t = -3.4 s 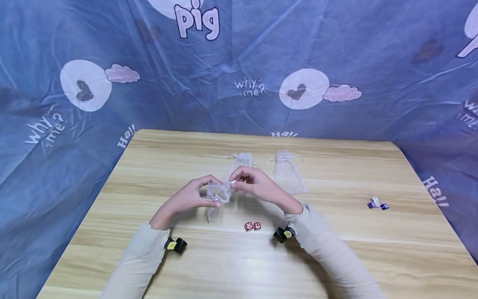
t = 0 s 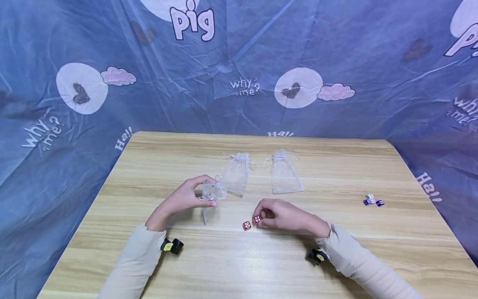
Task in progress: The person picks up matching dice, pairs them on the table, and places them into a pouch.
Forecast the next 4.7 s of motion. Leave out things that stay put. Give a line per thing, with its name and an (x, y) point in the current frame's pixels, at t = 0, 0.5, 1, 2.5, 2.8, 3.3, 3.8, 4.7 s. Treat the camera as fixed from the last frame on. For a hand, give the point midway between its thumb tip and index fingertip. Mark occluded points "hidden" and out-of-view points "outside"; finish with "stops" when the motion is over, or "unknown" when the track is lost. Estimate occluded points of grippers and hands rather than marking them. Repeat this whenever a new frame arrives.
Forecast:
red die with white pips: (257, 220) (257, 208) (250, 201) (214, 192) (214, 190) (213, 193) hidden hidden
right hand: (262, 224) (263, 213) (256, 205) (220, 194) (219, 193) (217, 193) (220, 192) (241, 210)

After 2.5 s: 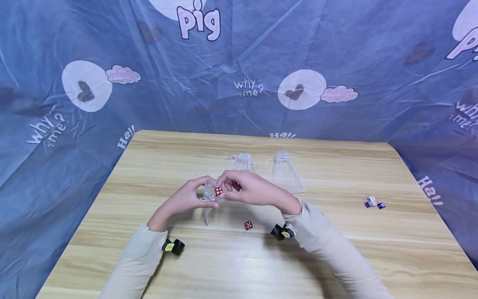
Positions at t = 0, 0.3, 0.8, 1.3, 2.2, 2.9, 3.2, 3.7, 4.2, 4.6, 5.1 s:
red die with white pips: (249, 225) (249, 225) (249, 225) (249, 225) (249, 225) (249, 225) (247, 224) (247, 224) (249, 220) (251, 206) (243, 192)
right hand: (224, 193) (222, 193) (221, 193) (224, 192) (244, 210) (252, 227) (252, 228) (251, 227) (253, 225) (255, 210) (247, 196)

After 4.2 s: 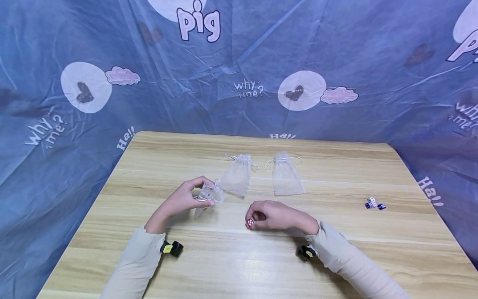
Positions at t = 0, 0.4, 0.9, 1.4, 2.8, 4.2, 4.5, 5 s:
sheer white drawstring pouch: (210, 195) (210, 196) (210, 196) (210, 196) (207, 197) (222, 214) (222, 215) (223, 218)
red die with white pips: (250, 223) (252, 209) (244, 196) (229, 194) hidden hidden hidden hidden
left hand: (218, 198) (218, 198) (219, 199) (218, 198) (217, 199) (219, 223) (221, 228) (224, 229)
right hand: (254, 228) (257, 213) (249, 200) (234, 196) (218, 194) (243, 216) (242, 220) (242, 222)

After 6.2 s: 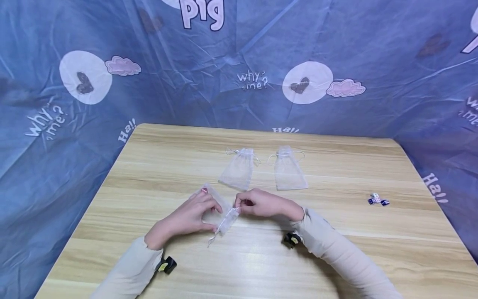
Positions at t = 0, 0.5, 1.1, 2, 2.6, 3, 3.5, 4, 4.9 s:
sheer white drawstring pouch: (223, 213) (226, 206) (233, 202) (235, 194) (237, 195) (238, 194) (240, 194) (242, 195) (244, 189)
left hand: (222, 225) (223, 213) (228, 205) (221, 189) (216, 190) (212, 189) (207, 187) (205, 188) (216, 191)
right hand: (242, 214) (245, 206) (254, 199) (260, 193) (266, 193) (274, 191) (283, 190) (288, 190) (276, 192)

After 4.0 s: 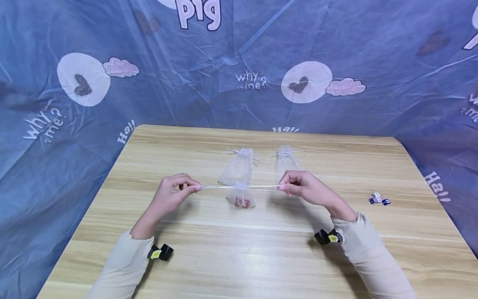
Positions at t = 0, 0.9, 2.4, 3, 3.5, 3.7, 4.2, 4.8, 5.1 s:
sheer white drawstring pouch: (241, 196) (242, 190) (238, 191) (238, 190) (222, 176) (211, 172) (197, 167) (192, 164) (194, 162)
left hand: (203, 189) (215, 192) (230, 190) (232, 192) (214, 179) (203, 174) (189, 168) (185, 166) (185, 166)
right hand: (287, 191) (275, 192) (251, 190) (252, 192) (234, 180) (224, 177) (209, 170) stops

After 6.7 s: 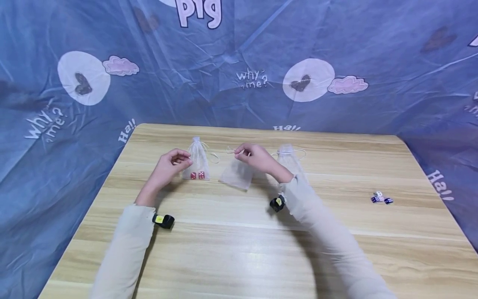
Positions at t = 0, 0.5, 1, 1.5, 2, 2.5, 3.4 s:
left hand: (194, 159) (212, 161) (234, 160) (246, 166) (248, 174) (247, 177) (247, 178)
right hand: (240, 155) (260, 153) (285, 164) (317, 170) (349, 177) (377, 184) (393, 202)

